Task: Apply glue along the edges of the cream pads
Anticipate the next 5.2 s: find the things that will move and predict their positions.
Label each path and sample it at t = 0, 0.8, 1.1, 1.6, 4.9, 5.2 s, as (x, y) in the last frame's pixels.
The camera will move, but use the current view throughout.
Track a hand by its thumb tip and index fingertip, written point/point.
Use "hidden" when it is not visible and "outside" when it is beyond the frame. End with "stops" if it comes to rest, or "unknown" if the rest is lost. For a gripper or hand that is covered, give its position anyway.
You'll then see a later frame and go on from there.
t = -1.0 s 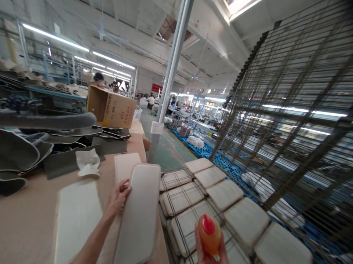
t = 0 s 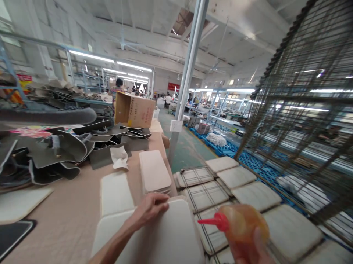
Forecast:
cream rounded rectangular pad: (150, 236) outside outside outside (141, 240) (142, 240)
amber glue bottle with red nozzle: hidden (279, 237) (285, 239) hidden hidden (258, 222)
left hand: (168, 205)/(168, 209) (186, 260)/(173, 261) (184, 262)/outside (180, 243)/(165, 245) (154, 192)/(152, 196) (152, 194)/(148, 198)

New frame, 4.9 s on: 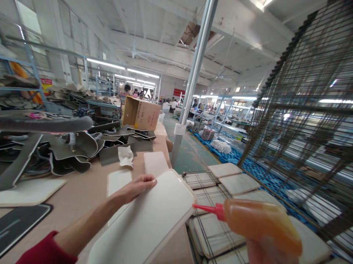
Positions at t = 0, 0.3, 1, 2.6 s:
cream rounded rectangular pad: (146, 220) (147, 220) (147, 218) (158, 216)
amber glue bottle with red nozzle: hidden (248, 212) (238, 207) (241, 220)
left hand: (159, 182)/(156, 186) (157, 183)/(153, 188) (157, 182)/(153, 187) (167, 170)/(161, 173)

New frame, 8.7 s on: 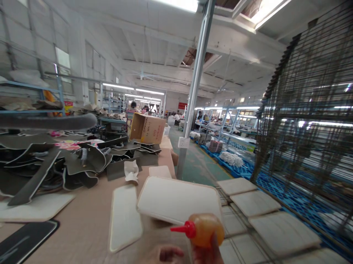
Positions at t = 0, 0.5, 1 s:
cream rounded rectangular pad: (179, 201) (180, 212) (159, 224)
amber glue bottle with red nozzle: (204, 230) (233, 234) (268, 240)
left hand: (172, 249)/(177, 239) (178, 201)/(177, 194) (163, 202)/(164, 201)

